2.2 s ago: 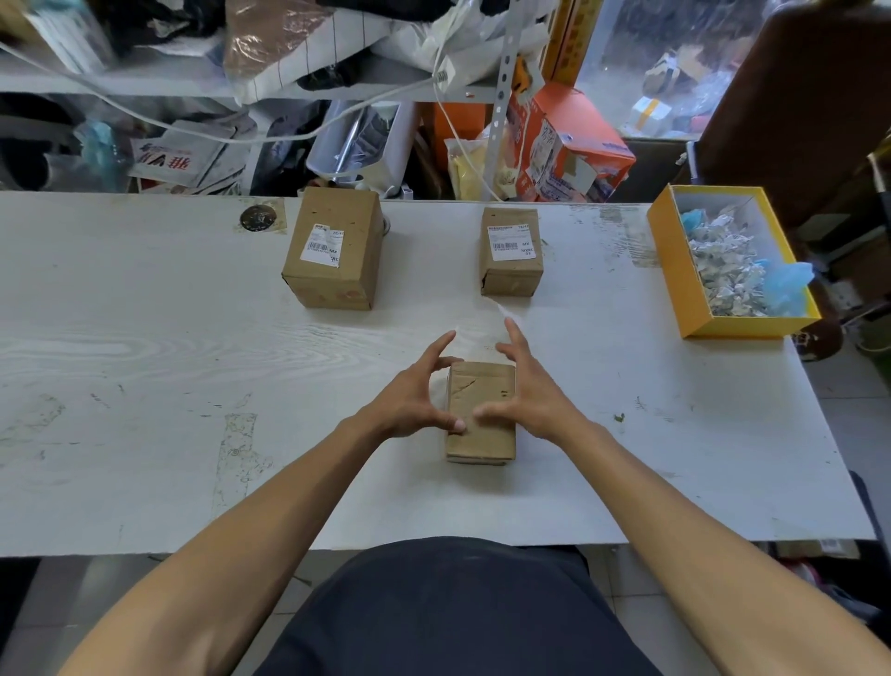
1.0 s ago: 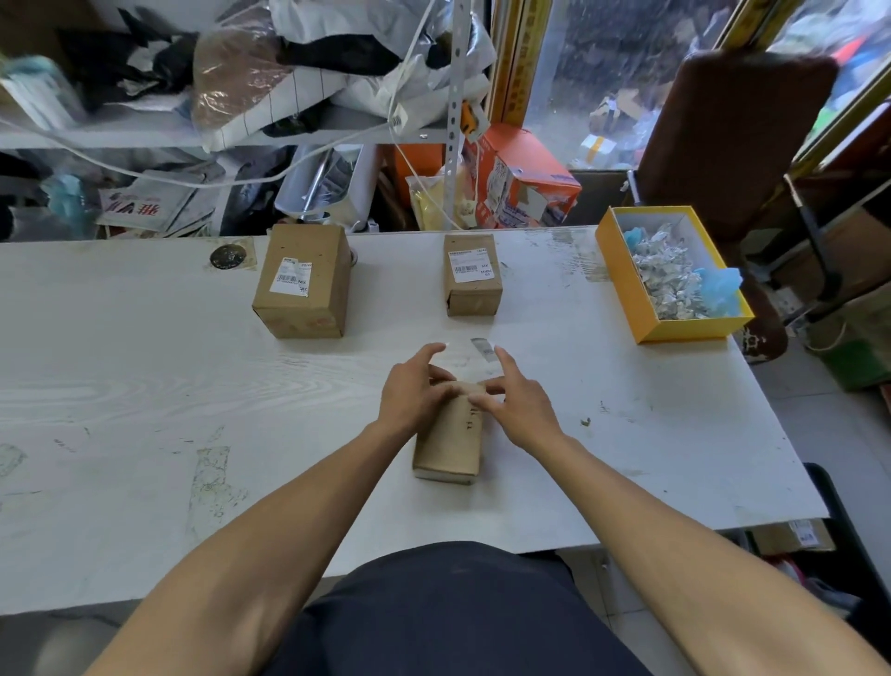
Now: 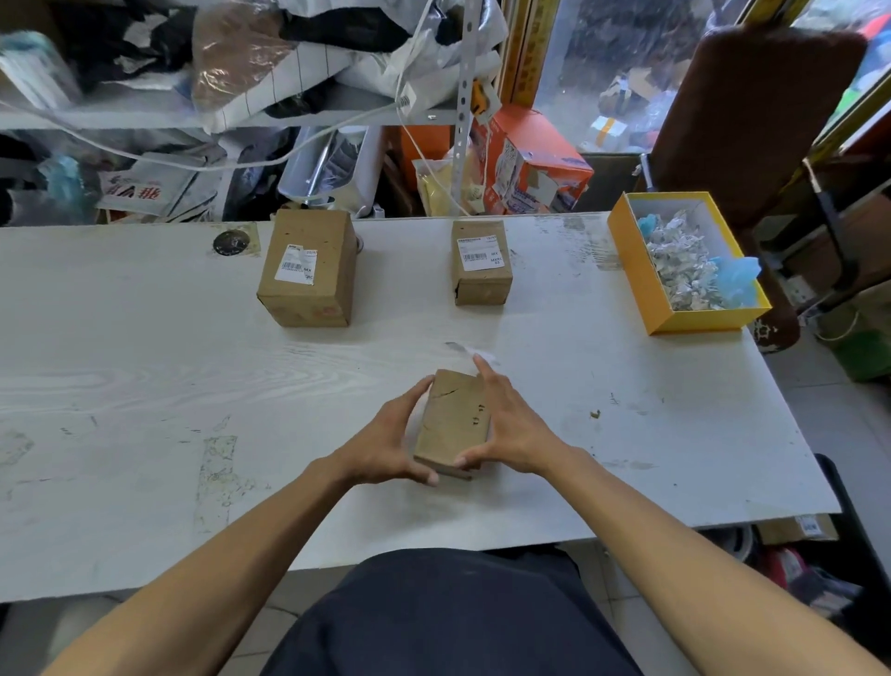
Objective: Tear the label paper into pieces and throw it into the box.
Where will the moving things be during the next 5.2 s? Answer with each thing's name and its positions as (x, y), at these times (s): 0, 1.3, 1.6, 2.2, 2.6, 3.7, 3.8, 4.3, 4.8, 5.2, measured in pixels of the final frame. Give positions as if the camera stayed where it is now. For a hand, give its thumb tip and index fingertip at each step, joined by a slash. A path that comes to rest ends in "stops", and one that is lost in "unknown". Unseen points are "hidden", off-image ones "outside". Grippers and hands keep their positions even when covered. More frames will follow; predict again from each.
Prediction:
small plain cardboard box: (452, 421) (461, 387) (462, 393) stops
white label paper: (473, 353) (463, 291) (463, 294) (466, 307) (484, 308) (463, 323) (467, 318) (487, 324) (546, 429) (530, 428)
left hand: (446, 478)/(438, 375) (452, 389)/(425, 314) (441, 360)/(422, 304) (465, 345)/(447, 306) (480, 343)/(473, 304) (468, 393)/(447, 314) (467, 372)/(449, 310) (469, 350)/(464, 318) (521, 425)/(507, 380) (531, 415)/(517, 403)
right hand: (451, 464)/(474, 353) (441, 396)/(468, 303) (430, 370)/(461, 297) (470, 339)/(483, 307) (488, 341)/(493, 304) (466, 385)/(479, 319) (474, 366)/(483, 315) (501, 337)/(495, 320) (548, 410)/(552, 412) (531, 423)/(532, 398)

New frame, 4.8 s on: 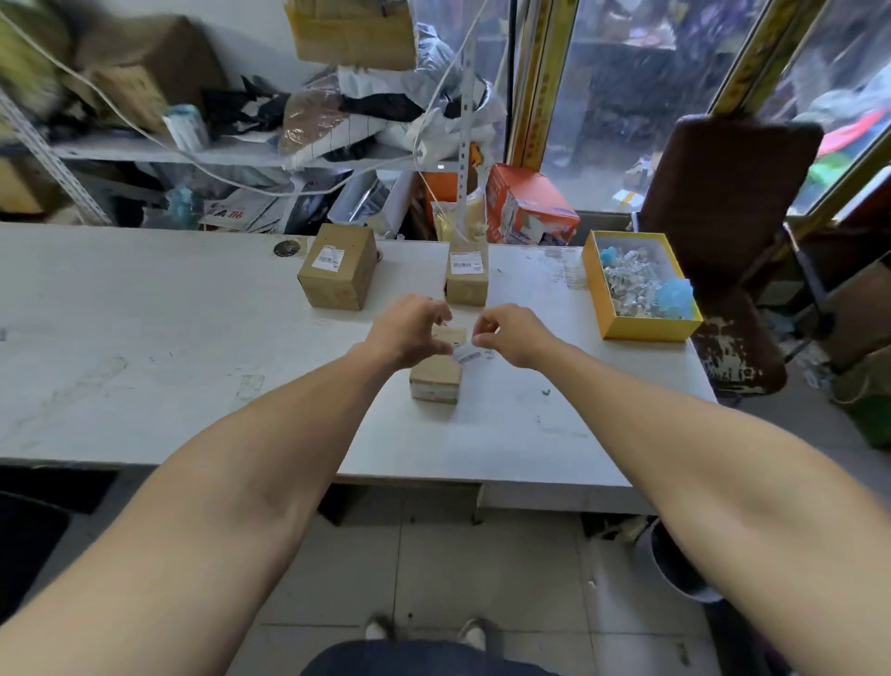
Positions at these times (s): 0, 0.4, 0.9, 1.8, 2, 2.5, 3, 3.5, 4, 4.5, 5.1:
white label paper: (471, 353) (455, 344) (466, 341) (461, 334) (452, 329) (455, 332) (459, 343) (447, 340) (464, 345) (487, 326) (516, 262)
left hand: (453, 347)/(448, 318) (456, 335)/(450, 329) (450, 317)/(460, 315) (456, 336)/(455, 336) (464, 339)/(449, 333) (462, 351)/(456, 337) (457, 344)/(459, 341) (448, 330)/(442, 341) (462, 348)/(456, 354) (486, 322)/(485, 335) (517, 253)/(511, 267)
right hand: (473, 339)/(476, 341) (453, 335)/(457, 323) (452, 321)/(462, 325) (464, 327)/(458, 323) (454, 329)/(452, 327) (464, 326)/(461, 323) (475, 336)/(469, 339) (449, 356)/(450, 337) (467, 344)/(470, 344) (492, 321)/(495, 327) (508, 270)/(522, 262)

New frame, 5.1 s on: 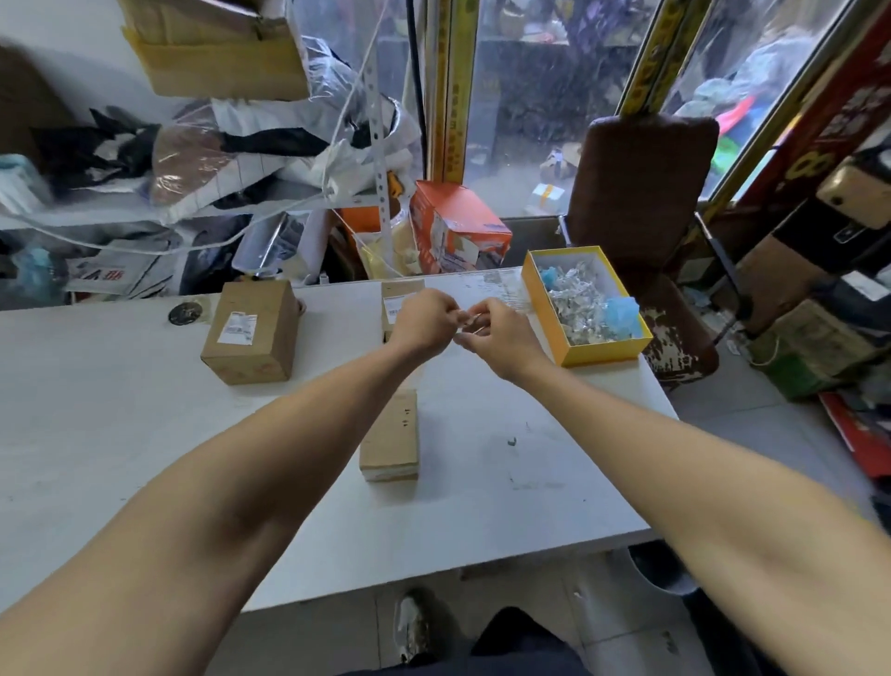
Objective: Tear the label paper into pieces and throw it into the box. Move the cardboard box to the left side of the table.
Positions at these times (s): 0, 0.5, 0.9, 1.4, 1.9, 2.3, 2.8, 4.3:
small plain cardboard box: (391, 436) (391, 436) (391, 436) (391, 436) (391, 436) (391, 436) (391, 436) (117, 376)
white label paper: (464, 322) (553, 301) (593, 295) hidden hidden hidden hidden hidden
left hand: (462, 311)/(458, 326) (558, 296)/(552, 309) (598, 299)/(589, 299) (594, 302)/(594, 304) (592, 292)/(594, 301) (563, 336)/(538, 278) (406, 450)/(385, 372) (116, 417)/(105, 360)
right hand: (457, 333)/(471, 321) (556, 297)/(559, 309) (613, 313)/(611, 265) (622, 295)/(613, 265) (621, 299)/(613, 273) (568, 318)/(561, 287) (427, 427)/(428, 380) (127, 410)/(120, 357)

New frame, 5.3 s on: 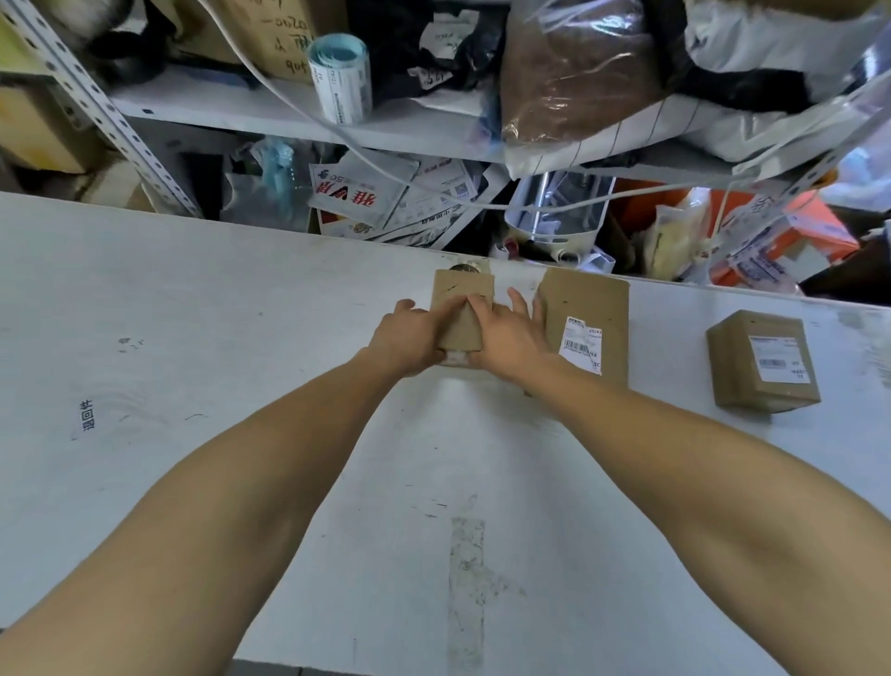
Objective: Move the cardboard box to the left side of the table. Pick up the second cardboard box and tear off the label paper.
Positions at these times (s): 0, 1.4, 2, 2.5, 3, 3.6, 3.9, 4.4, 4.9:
small plain cardboard box: (461, 314) (471, 330) stops
large cardboard box with label: (583, 329) (687, 468) (709, 549) (705, 546) (703, 542) (706, 542) (708, 545) (713, 545) (720, 549)
left hand: (445, 353)/(458, 291) (696, 570)/(692, 475) (769, 650)/(715, 559) (757, 622)/(725, 539) (748, 607)/(727, 546) (751, 605)/(723, 539) (749, 604)/(727, 537) (761, 607)/(737, 541) (766, 608)/(740, 541)
right hand: (457, 354)/(473, 297) (735, 580)/(768, 483) (786, 629)/(788, 568) (763, 583)/(751, 566) (770, 581)/(755, 568) (769, 570)/(754, 572) (774, 576)/(769, 569) (774, 576)/(769, 584) (777, 586)/(777, 596)

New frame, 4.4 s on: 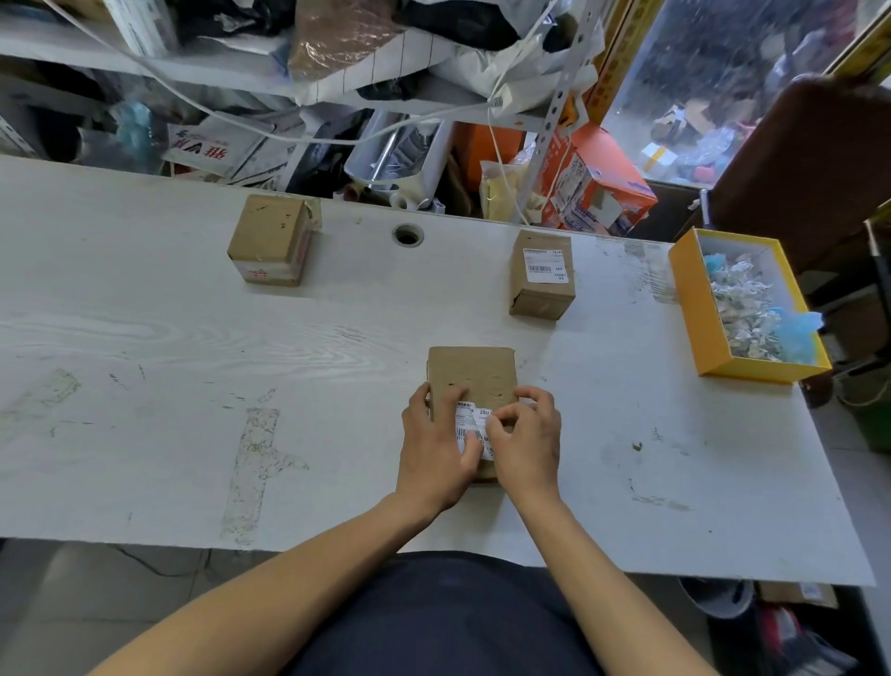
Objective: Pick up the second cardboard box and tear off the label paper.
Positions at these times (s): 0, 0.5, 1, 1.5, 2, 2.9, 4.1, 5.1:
left hand: (472, 434)/(462, 386) (475, 433)/(464, 385) (474, 433)/(464, 386) (474, 435)/(465, 387) (476, 449)/(463, 381) stops

